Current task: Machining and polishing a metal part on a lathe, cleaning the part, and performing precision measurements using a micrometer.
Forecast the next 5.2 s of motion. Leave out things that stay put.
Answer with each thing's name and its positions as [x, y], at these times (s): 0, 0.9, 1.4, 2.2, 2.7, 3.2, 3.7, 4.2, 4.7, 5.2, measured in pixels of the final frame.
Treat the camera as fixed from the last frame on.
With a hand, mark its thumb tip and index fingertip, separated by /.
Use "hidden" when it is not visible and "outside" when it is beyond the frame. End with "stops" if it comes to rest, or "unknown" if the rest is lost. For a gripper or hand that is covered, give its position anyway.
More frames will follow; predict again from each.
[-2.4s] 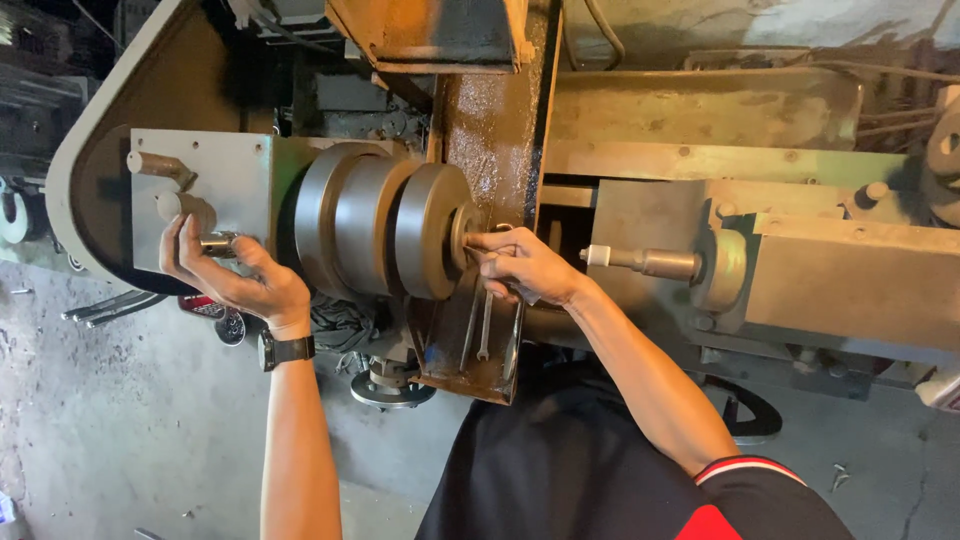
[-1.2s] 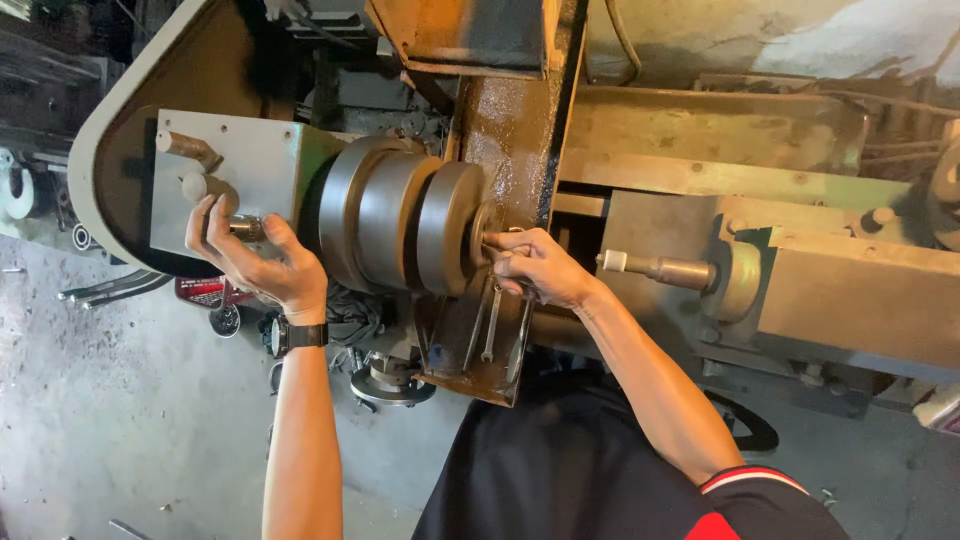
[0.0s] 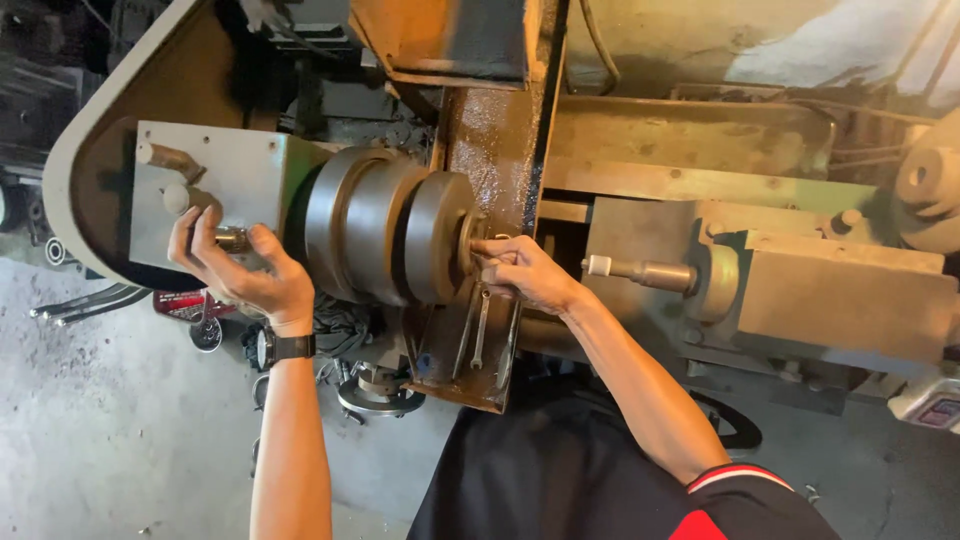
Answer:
left hand: [251, 222]/[213, 211] [254, 222]/[216, 208] [258, 219]/[221, 204] [258, 217]/[225, 203] [261, 221]/[228, 203] stops
right hand: [484, 275]/[459, 249] [486, 272]/[464, 256] [487, 274]/[465, 255] [490, 274]/[464, 254] [489, 272]/[464, 252] [489, 272]/[465, 253] [490, 277]/[464, 251] [492, 274]/[465, 254] [488, 274]/[477, 263] [487, 275]/[463, 255]

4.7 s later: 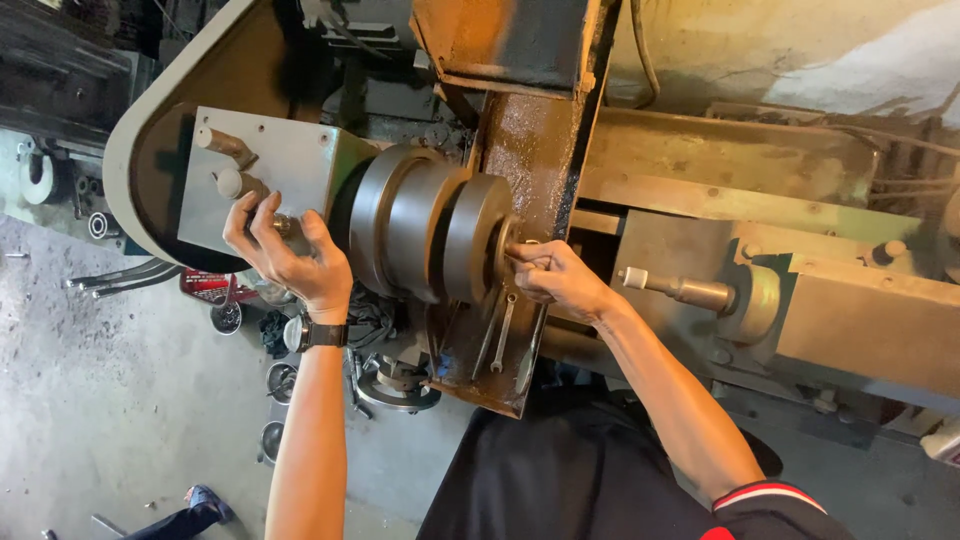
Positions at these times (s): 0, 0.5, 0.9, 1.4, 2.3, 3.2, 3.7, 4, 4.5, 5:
sandpaper strip: [518, 258] [518, 259] [520, 260] [519, 262] [543, 359] [563, 337] [547, 272] [545, 262] [527, 248] [520, 247]
left hand: [304, 214]/[278, 197] [305, 210]/[280, 197] [305, 214]/[279, 200] [306, 217]/[267, 203] [529, 379]/[534, 358] [549, 410]/[548, 404] [419, 344]/[423, 331] [292, 257]/[230, 239] [298, 208]/[233, 185] [307, 202]/[243, 177]
right hand: [518, 279]/[507, 268] [518, 279]/[494, 258] [525, 282]/[498, 252] [524, 283]/[500, 258] [578, 369]/[548, 360] [572, 347]/[562, 342] [566, 293]/[555, 292] [563, 275]/[553, 271] [546, 257]/[536, 256] [527, 255]/[519, 244]

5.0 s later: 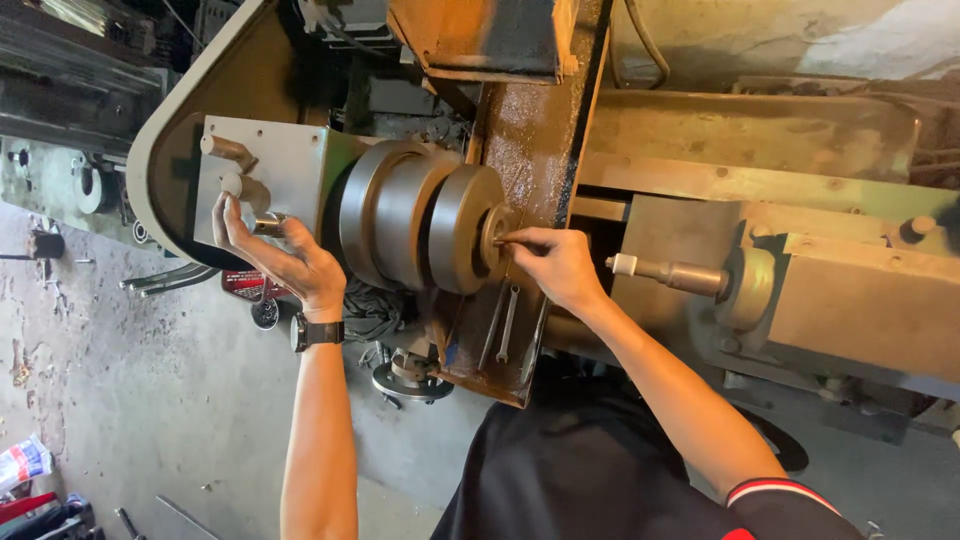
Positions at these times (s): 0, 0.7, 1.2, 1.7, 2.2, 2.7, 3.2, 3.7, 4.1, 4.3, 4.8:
right hand: [516, 249]/[509, 238] [513, 275]/[492, 239] [510, 266]/[492, 262] [505, 263]/[485, 245] [505, 261]/[482, 246] [504, 261]/[484, 254] [505, 257]/[492, 254] [507, 260]/[486, 243] [503, 254]/[501, 259] [505, 261]/[490, 254] [505, 260]/[494, 261]

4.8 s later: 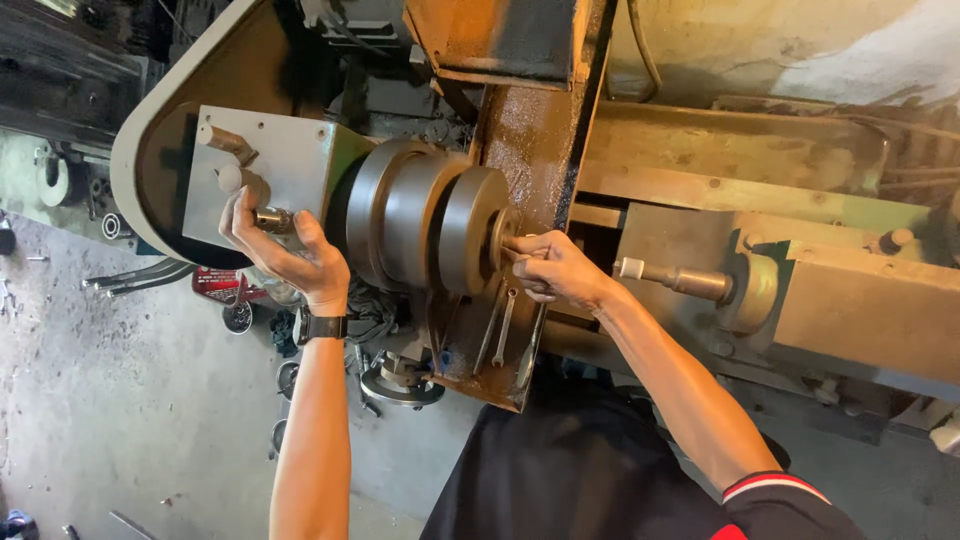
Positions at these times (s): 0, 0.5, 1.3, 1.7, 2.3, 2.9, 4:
sandpaper strip: [514, 251] [513, 257] [912, 395] outside hidden hidden hidden
grey-brown cloth rag: [374, 315] [374, 315] hidden hidden hidden [279, 346] outside
left hand: [299, 210]/[246, 188] [299, 219]/[245, 197] [664, 460]/[681, 430] [709, 489]/[729, 457] [522, 404]/[521, 388] [277, 352]/[263, 345] outside/[296, 484]
right hand: [512, 266]/[501, 267] [515, 273]/[499, 268] [916, 437]/[926, 438] outside/[957, 422] [716, 410]/[711, 397] [463, 433]/[456, 422] [444, 451]/[439, 438]

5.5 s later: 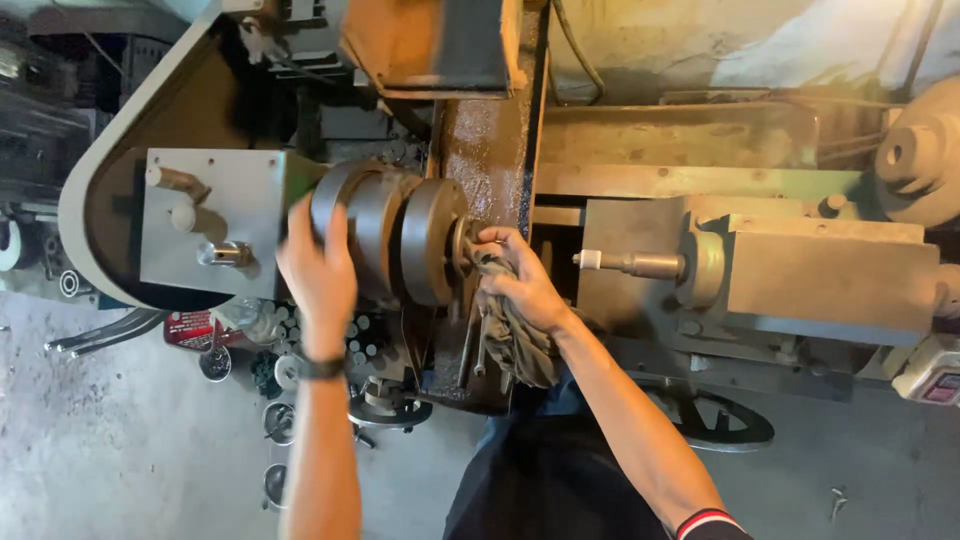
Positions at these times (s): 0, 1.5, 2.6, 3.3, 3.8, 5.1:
grey-brown cloth rag: [513, 322] [291, 389] [290, 340] stops
small cylindrical metal part: hidden hidden [363, 434] [511, 263] [494, 252] [492, 256]
left hand: [339, 211]/[320, 195] [250, 420]/[228, 400] [379, 431]/[361, 411] [348, 222]/[340, 194] [358, 220]/[350, 194] [364, 219]/[358, 193]
right hand: [486, 284]/[482, 238] [334, 480]/[331, 440] [392, 414]/[391, 395] [508, 274]/[507, 253] [492, 269]/[496, 244] [518, 169]/[458, 196]

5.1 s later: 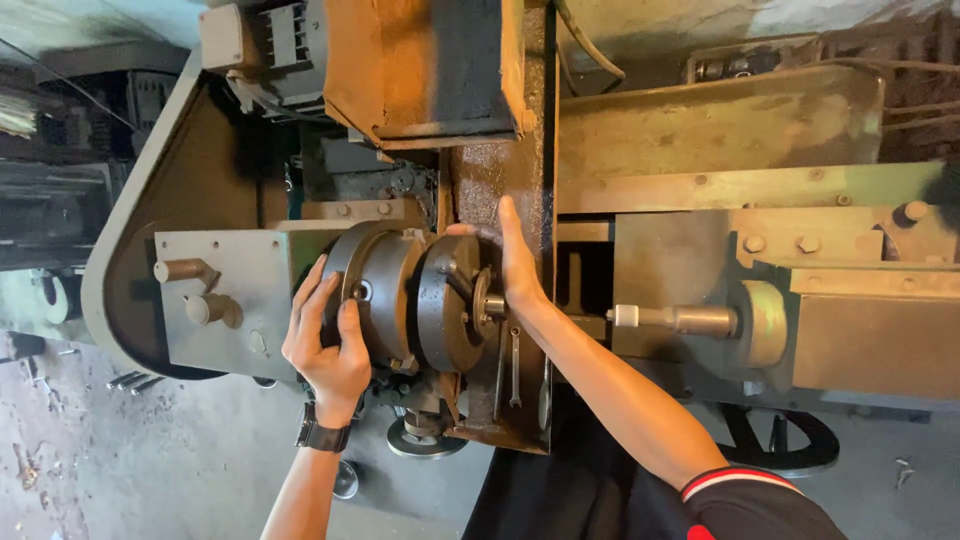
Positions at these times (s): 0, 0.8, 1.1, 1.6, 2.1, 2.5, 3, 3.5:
round steel lathe chuck: [402, 297] [381, 328] [370, 339] [355, 358] [335, 374] [401, 268] [413, 255] [409, 262]
long curved hook wrench: [543, 382] [543, 382] [543, 382] [514, 373] [476, 436] [416, 519] [440, 513] [444, 423]
left hand: [346, 299]/[334, 274] [335, 310]/[309, 284] [326, 315]/[298, 287] [334, 336]/[299, 310] [342, 405]/[296, 402] [495, 285]/[500, 269] [494, 273]/[501, 261] [492, 276]/[496, 269]
right hand: [512, 201]/[451, 233] [539, 338]/[541, 324] [519, 440]/[534, 410] [520, 403]/[537, 401] [499, 447]/[489, 444] [445, 494]/[411, 472] [454, 473]/[422, 465] [447, 418]/[439, 396]

